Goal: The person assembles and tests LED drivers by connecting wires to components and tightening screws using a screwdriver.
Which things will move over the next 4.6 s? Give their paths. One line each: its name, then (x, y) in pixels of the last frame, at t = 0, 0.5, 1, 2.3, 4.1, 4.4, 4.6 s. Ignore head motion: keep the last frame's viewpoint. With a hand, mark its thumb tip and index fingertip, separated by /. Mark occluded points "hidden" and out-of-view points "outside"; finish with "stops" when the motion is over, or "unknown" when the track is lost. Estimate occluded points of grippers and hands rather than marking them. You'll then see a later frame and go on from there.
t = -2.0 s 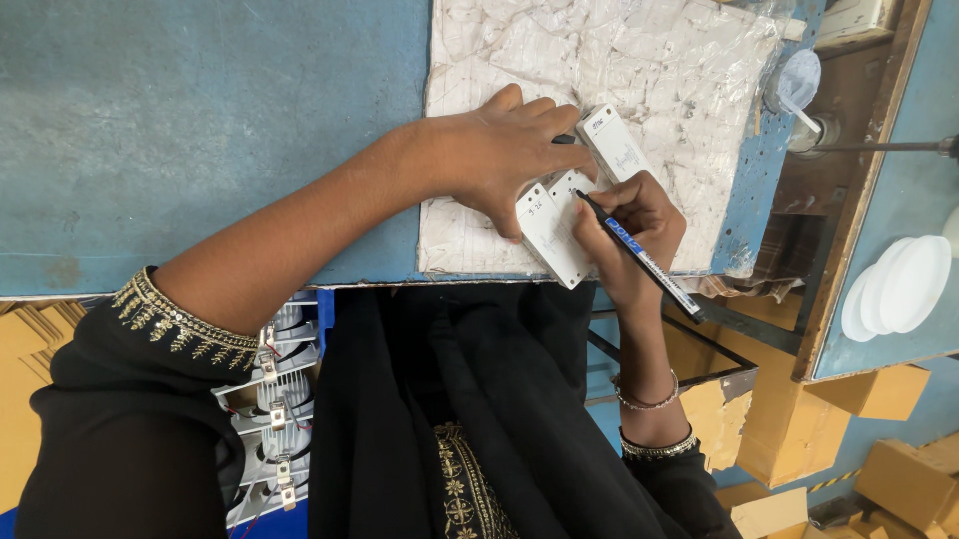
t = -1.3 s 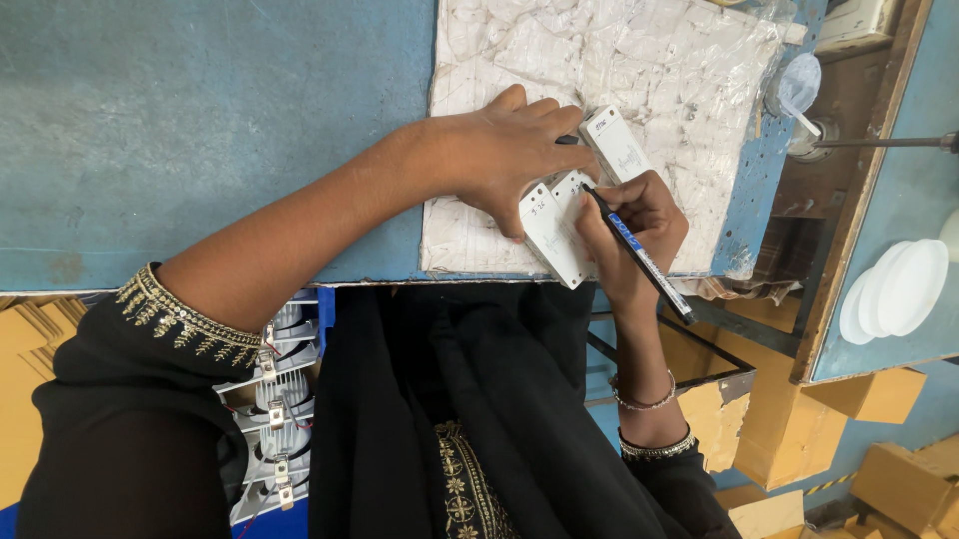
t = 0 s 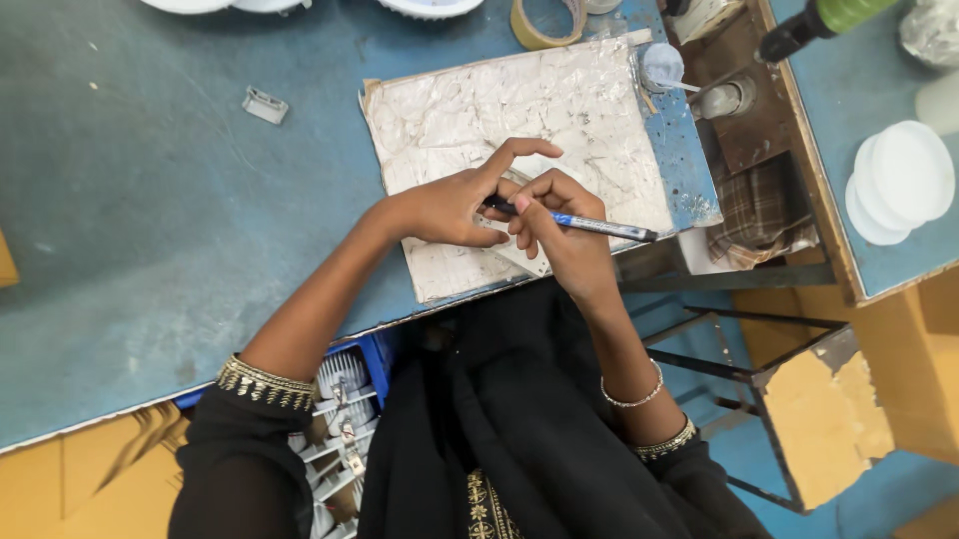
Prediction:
black marker pen: (587, 225) (577, 216) (583, 171) (473, 178) outside hidden hidden
black marker cap: (493, 201) (489, 196) (495, 180) hidden hidden hidden hidden
green-handled screwdriver: hidden hidden hidden hidden hidden (417, 18) (530, 136)
left hand: (498, 242)/(549, 145) (492, 231)/(544, 148) (502, 217)/(529, 130) (503, 181)/(506, 164) (393, 32)/outside (434, 62)/(382, 2) (543, 165)/(539, 147)
right hand: (525, 196)/(524, 205) (515, 194)/(519, 210) (609, 130)/(546, 160) (549, 123)/(552, 188) unknown

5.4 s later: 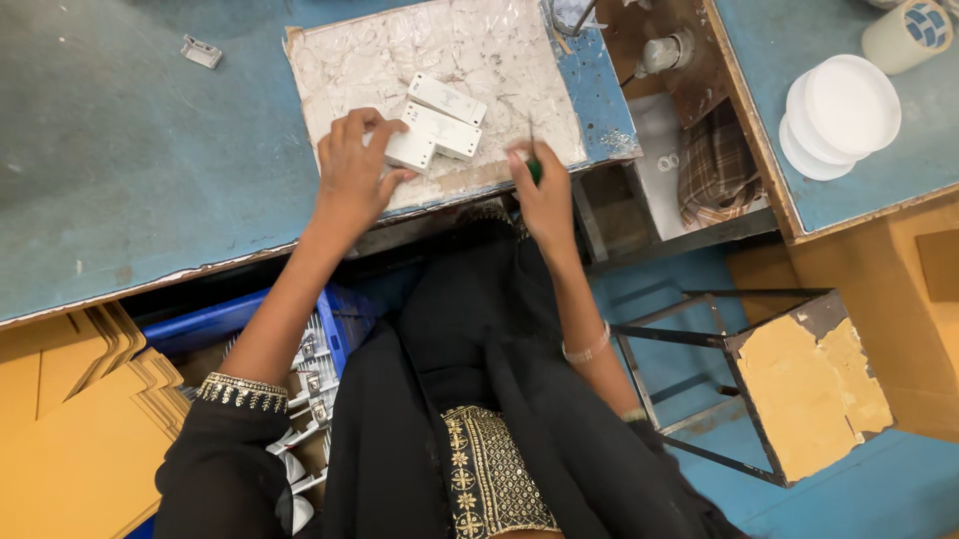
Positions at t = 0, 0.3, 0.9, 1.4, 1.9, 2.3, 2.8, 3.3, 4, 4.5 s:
green-handled screwdriver: (533, 159) (482, 103) (407, 137) (332, 170) (302, 187) (279, 179) (289, 153) (297, 131) (284, 161) (272, 186)
white LED driver: (447, 100) (437, 107) (432, 75) (272, 132) (245, 139) (244, 138) (225, 126) (217, 106) (251, 137) (198, 148)
white LED driver: (402, 145) (388, 153) (377, 151) stops
grey terminal cover: hidden hidden hidden (284, 155) (252, 150) (253, 150) (248, 124) (276, 106) stops
grey terminal cover: hidden hidden hidden (216, 112) (192, 133) (190, 130) (176, 127) (164, 92) (277, 140) (204, 154)
left hand: (412, 177)/(402, 127) (394, 160)/(367, 123) (338, 133)/(333, 117) (234, 90)/(258, 80) (202, 100)/(218, 115) (195, 98)/(222, 116) (168, 93)/(215, 106) (183, 63)/(207, 78) (144, 178)/(210, 109) (167, 113)/(177, 117)
right hand: (508, 156)/(507, 152) (453, 119)/(469, 113) (434, 89)/(463, 90) (310, 137)/(302, 157) (289, 203)/(279, 180) (267, 187)/(262, 174) (274, 174)/(274, 153) (282, 133)/(291, 138) (285, 117)/(278, 149) (260, 191)/(271, 199)

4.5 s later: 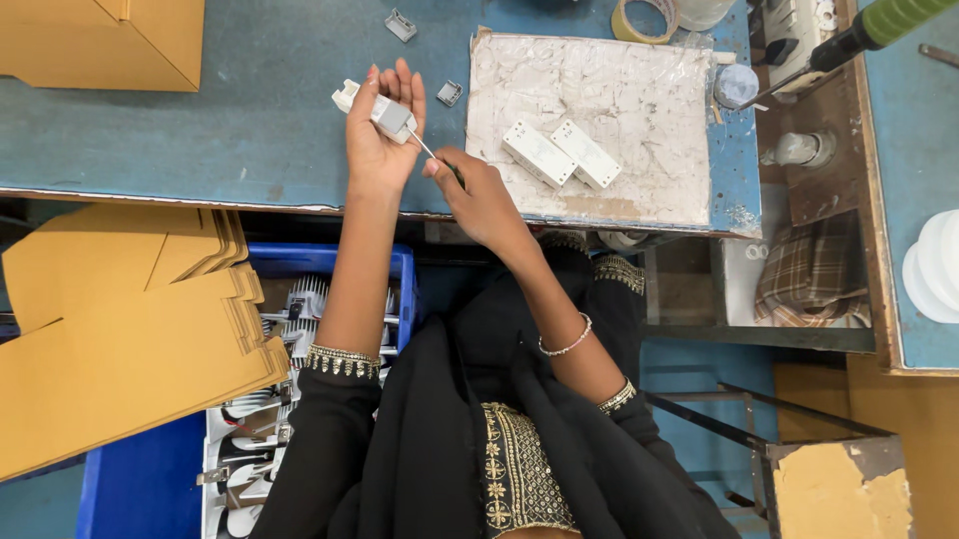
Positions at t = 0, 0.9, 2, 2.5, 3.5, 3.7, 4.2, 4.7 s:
green-handled screwdriver: (441, 162) (433, 150) (461, 105) (500, 125) (704, 148) (695, 155) (600, 135) (553, 162)
white LED driver: (375, 109) (384, 111) (382, 85) (438, 121) (684, 147) (674, 140) (590, 135) (577, 124)
white LED driver: (586, 154) (586, 154) (586, 154) (586, 154) (614, 133) (558, 43) (525, 115) (538, 139)
white LED driver: (539, 154) (539, 154) (539, 154) (539, 154) (573, 143) (527, 109) (492, 155) (512, 158)
grey terminal cover: (391, 117) (408, 128) (439, 104) stops
left hand: (373, 73)/(378, 78) (387, 73)/(391, 95) (388, 49)/(393, 52) (462, 125)/(485, 69) (558, 176)/(608, 115) (519, 83)/(559, 76) (469, 116)/(508, 106) (512, 138)/(518, 112)
right hand: (432, 163)/(432, 173) (429, 158)/(436, 150) (449, 99)/(449, 110) (477, 123)/(472, 114) (680, 142)/(693, 157) (669, 148)/(686, 163) (569, 123)/(584, 135) (515, 174)/(557, 168)

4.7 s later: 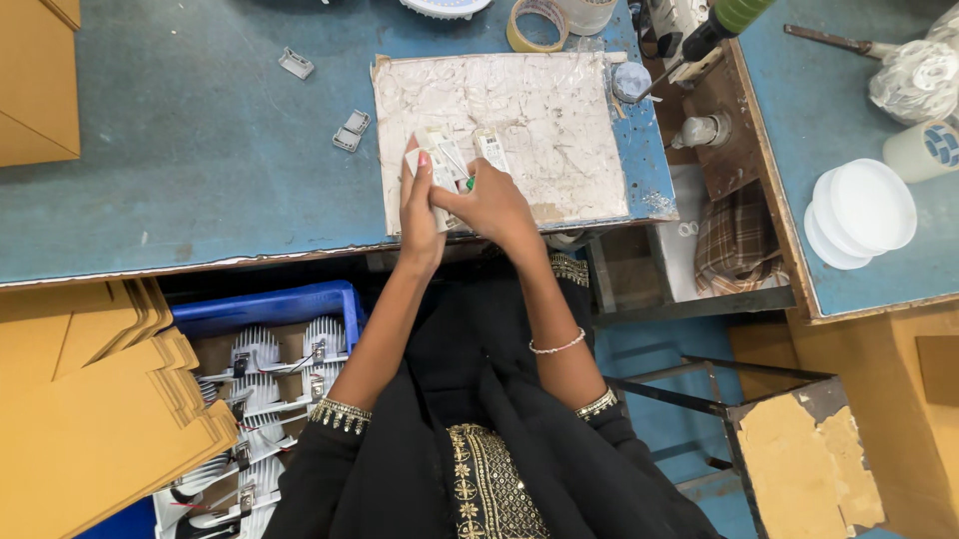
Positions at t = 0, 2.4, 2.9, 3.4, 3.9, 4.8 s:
green-handled screwdriver: (466, 178) hidden hidden hidden (441, 175) (430, 183)
white LED driver: (448, 159) hidden (481, 148) stops
white LED driver: (427, 180) hidden (477, 172) stops
bundle of red and black wires: hidden hidden hidden outside (393, 185) (369, 190)
left hand: (421, 161)/(424, 135) (160, 9)/outside (163, 5)/outside (175, 4)/outside (175, 0)/outside (381, 182)/(386, 182)

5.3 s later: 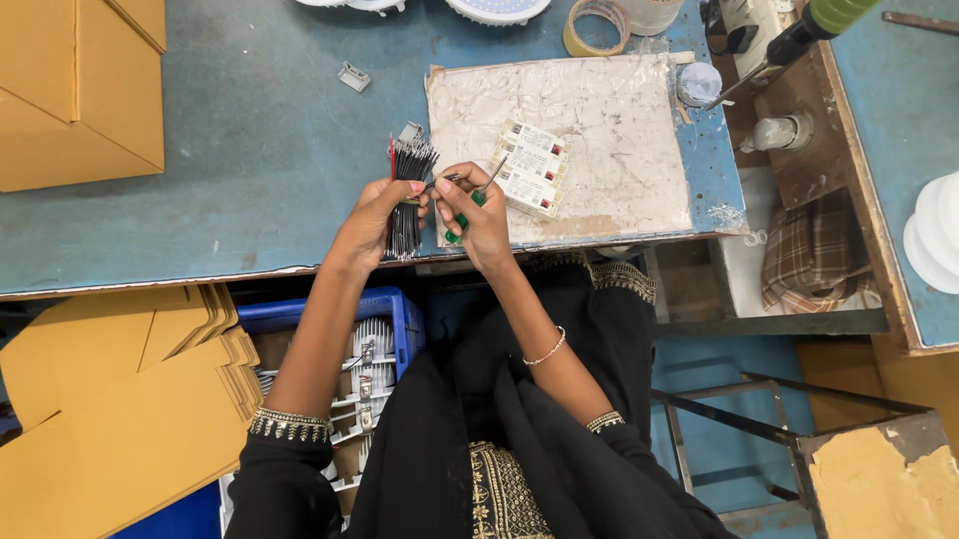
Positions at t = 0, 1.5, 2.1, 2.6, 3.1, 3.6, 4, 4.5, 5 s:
green-handled screwdriver: (477, 199) (609, 183) (525, 185) (428, 133) (351, 115) (352, 115) (353, 114) (347, 117) (343, 135)
bundle of red and black wires: (406, 198) (337, 165) (317, 172) (300, 159) (292, 157) (296, 156) (297, 158) (297, 155) (294, 162)
short black wires: (442, 180) (541, 178) (385, 161) (278, 150) stops
left hand: (417, 183)/(425, 191) (361, 158)/(324, 130) (400, 145)/(401, 141) (316, 173)/(293, 170) (324, 172)/(293, 164) (328, 174)/(297, 166) stops
right hand: (445, 181)/(440, 180) (576, 152)/(581, 162) (481, 176)/(485, 162) (440, 146)/(436, 138) (342, 132)/(340, 120) (348, 129)/(341, 117) (348, 131)/(343, 119) (344, 130)/(343, 120) (338, 153)/(330, 142)

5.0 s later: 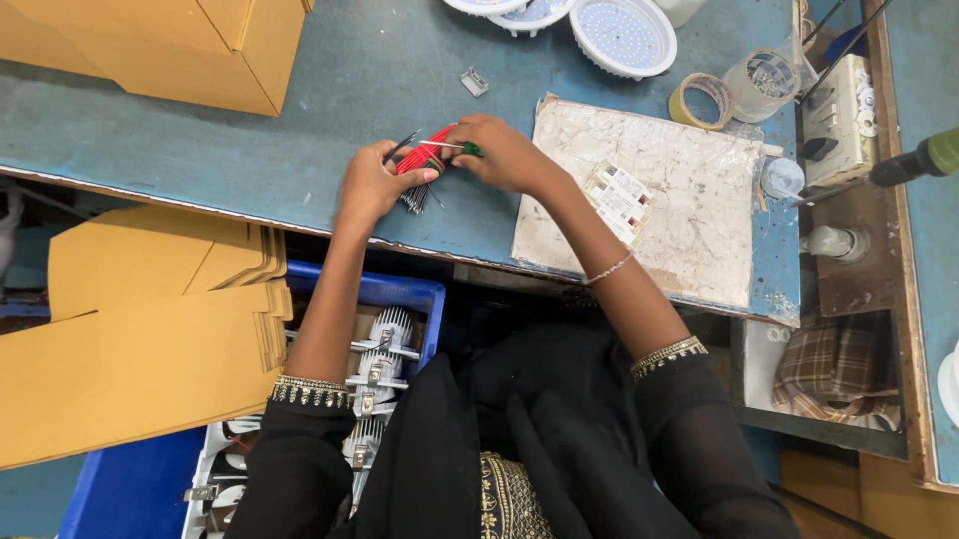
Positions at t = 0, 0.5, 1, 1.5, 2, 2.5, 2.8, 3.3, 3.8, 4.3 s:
green-handled screwdriver: (465, 148) (458, 144) (570, 177) (688, 211) (718, 287) (689, 228) (682, 241) (652, 241) (638, 240) hidden
white LED driver: (623, 186) (623, 186) (622, 188) (610, 207) stops
white LED driver: (614, 205) (614, 205) (612, 209) (609, 231) stops
white LED driver: (610, 225) (610, 225) (601, 232) (612, 260) stops
bundle of red and black wires: (424, 162) (428, 166) (447, 177) stops
short black wires: (399, 145) (400, 150) (422, 160) (551, 210) (564, 232) (566, 241) (567, 240) (570, 242) (572, 245) (587, 238)
left hand: (435, 176)/(409, 163) (420, 162)/(418, 155) (428, 154)/(429, 142) (553, 213)/(560, 204) (570, 230)/(567, 221) (572, 247)/(568, 235) (577, 249)/(570, 241) (579, 250)/(576, 245) (580, 252)/(577, 246) (593, 247)/(592, 238)
right hand: (455, 163)/(451, 151) (452, 159)/(452, 151) (598, 256)/(650, 179) (662, 218)/(666, 177) (706, 293)/(713, 278) (740, 205)/(730, 190) (755, 214)/(702, 247) (707, 210)/(671, 254) (680, 202)/(660, 251) (684, 202)/(660, 242)

